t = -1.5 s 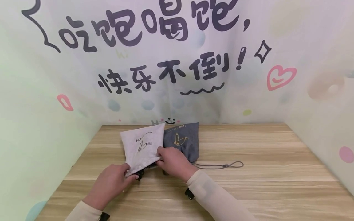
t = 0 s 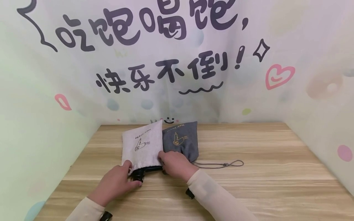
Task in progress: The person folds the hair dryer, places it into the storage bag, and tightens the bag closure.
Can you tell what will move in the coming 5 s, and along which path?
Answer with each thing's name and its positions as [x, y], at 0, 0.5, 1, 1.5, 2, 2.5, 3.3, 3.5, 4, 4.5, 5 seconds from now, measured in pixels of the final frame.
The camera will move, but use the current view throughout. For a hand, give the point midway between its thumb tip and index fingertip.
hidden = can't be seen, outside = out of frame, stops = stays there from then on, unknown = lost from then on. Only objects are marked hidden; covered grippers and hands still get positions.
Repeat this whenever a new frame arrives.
left hand: [137, 177] [134, 173] [131, 171] [128, 174] [131, 179] [127, 176] [129, 175] [133, 175] [135, 180] [134, 177] [132, 173]
right hand: [161, 163] [160, 164] [160, 164] [160, 161] [160, 176] [162, 176] [165, 168] [165, 170] [162, 163] [165, 161] [164, 160]

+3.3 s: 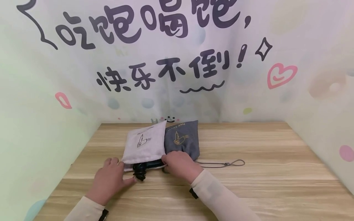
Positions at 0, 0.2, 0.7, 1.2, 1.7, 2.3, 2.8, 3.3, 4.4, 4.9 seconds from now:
left hand: [130, 175] [134, 174] [136, 179] [134, 176] [133, 172] [133, 172] [138, 168] [138, 165] [121, 175] [115, 177]
right hand: [166, 167] [166, 169] [163, 162] [166, 161] [165, 159] [165, 161] [167, 162] [167, 162] [167, 162] [167, 165]

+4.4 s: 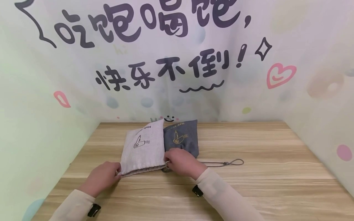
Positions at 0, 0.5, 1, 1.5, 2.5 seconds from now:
left hand: [120, 175] [114, 177] [116, 175] [110, 177] unknown
right hand: [167, 162] [167, 165] [173, 159] [180, 156] unknown

